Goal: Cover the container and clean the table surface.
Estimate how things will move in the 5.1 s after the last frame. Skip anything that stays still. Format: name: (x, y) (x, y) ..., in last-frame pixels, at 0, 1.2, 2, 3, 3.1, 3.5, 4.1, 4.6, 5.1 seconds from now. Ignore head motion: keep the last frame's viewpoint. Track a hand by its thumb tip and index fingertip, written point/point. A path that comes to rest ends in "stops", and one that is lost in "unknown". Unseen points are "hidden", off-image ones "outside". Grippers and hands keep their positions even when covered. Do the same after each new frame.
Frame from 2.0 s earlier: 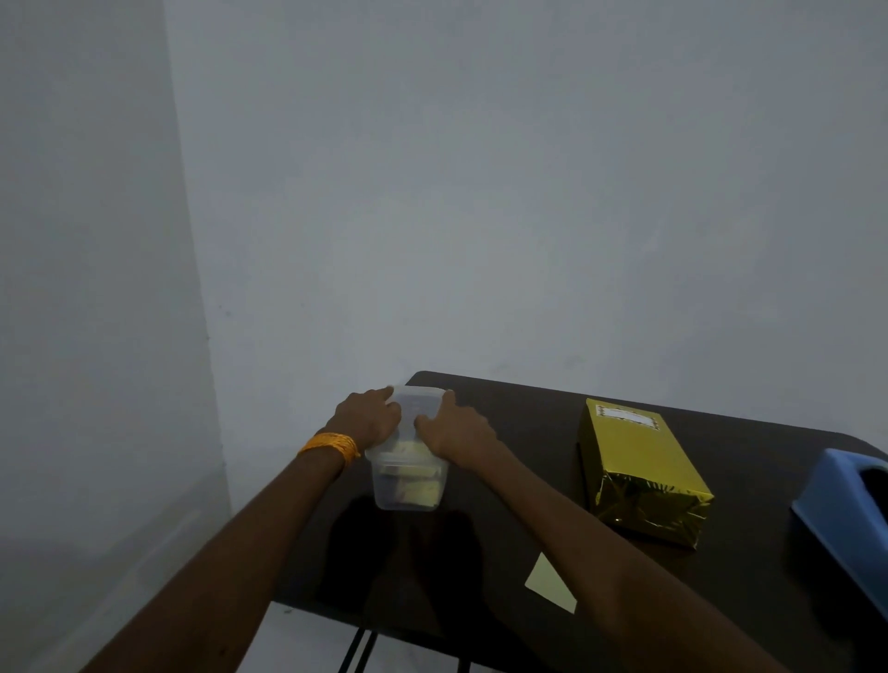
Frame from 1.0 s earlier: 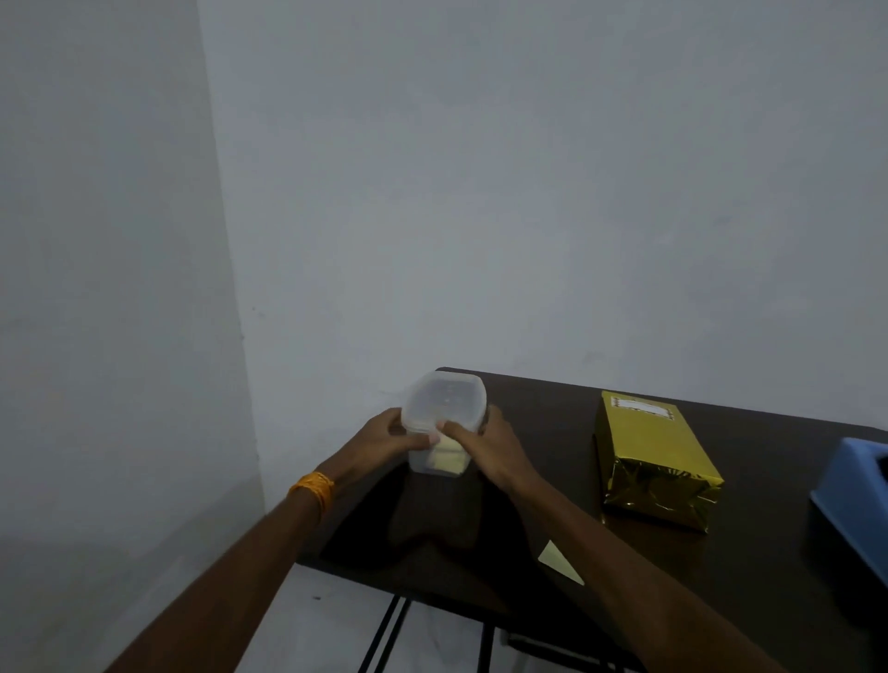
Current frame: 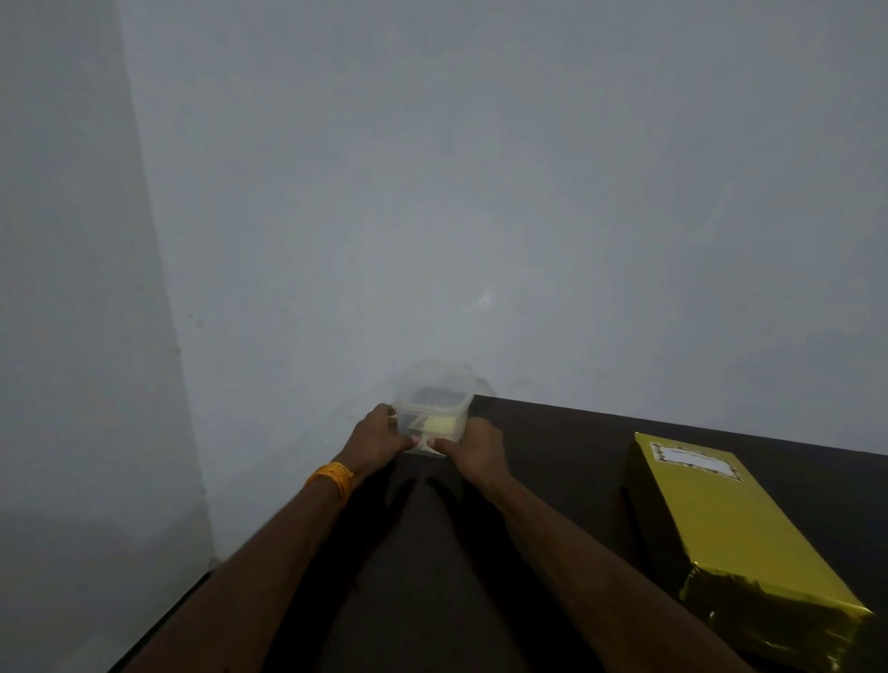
gold wrapped box: (735, 541) (735, 541) (735, 541) (735, 541) (735, 541) (735, 541) (714, 509) (661, 439) (645, 408)
left hand: (417, 445)/(402, 419) outside outside outside outside (725, 499)/(716, 486) (688, 498)/(682, 503) (641, 437)/(636, 433) (636, 422)/(614, 409)
right hand: (430, 443)/(452, 434) outside outside outside outside (875, 570)/outside (760, 515)/(748, 502) (692, 448)/(692, 432) (664, 428)/(686, 416)

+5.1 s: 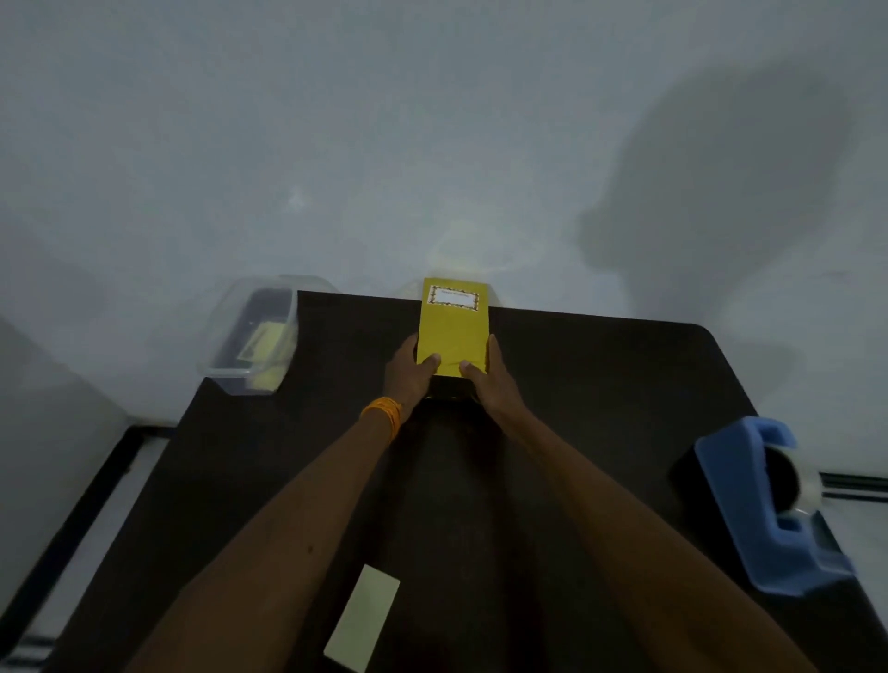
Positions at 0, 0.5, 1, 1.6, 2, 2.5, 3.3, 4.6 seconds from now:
pale yellow paper slip: (362, 617) (362, 617) (359, 618) (366, 594) (430, 484) (614, 438) (729, 393) hidden
left hand: (437, 355)/(427, 334) (412, 391)/(399, 369) (331, 634)/(347, 566) (348, 593)/(353, 589) (428, 481)/(425, 483) (613, 426)/(619, 431) (726, 385)/(734, 379) outside
right hand: (459, 362)/(491, 335) (482, 397)/(509, 377) (352, 616)/(359, 565) (369, 584)/(363, 588) (439, 480)/(439, 486) (625, 440)/(620, 425) (752, 389)/(747, 392) outside

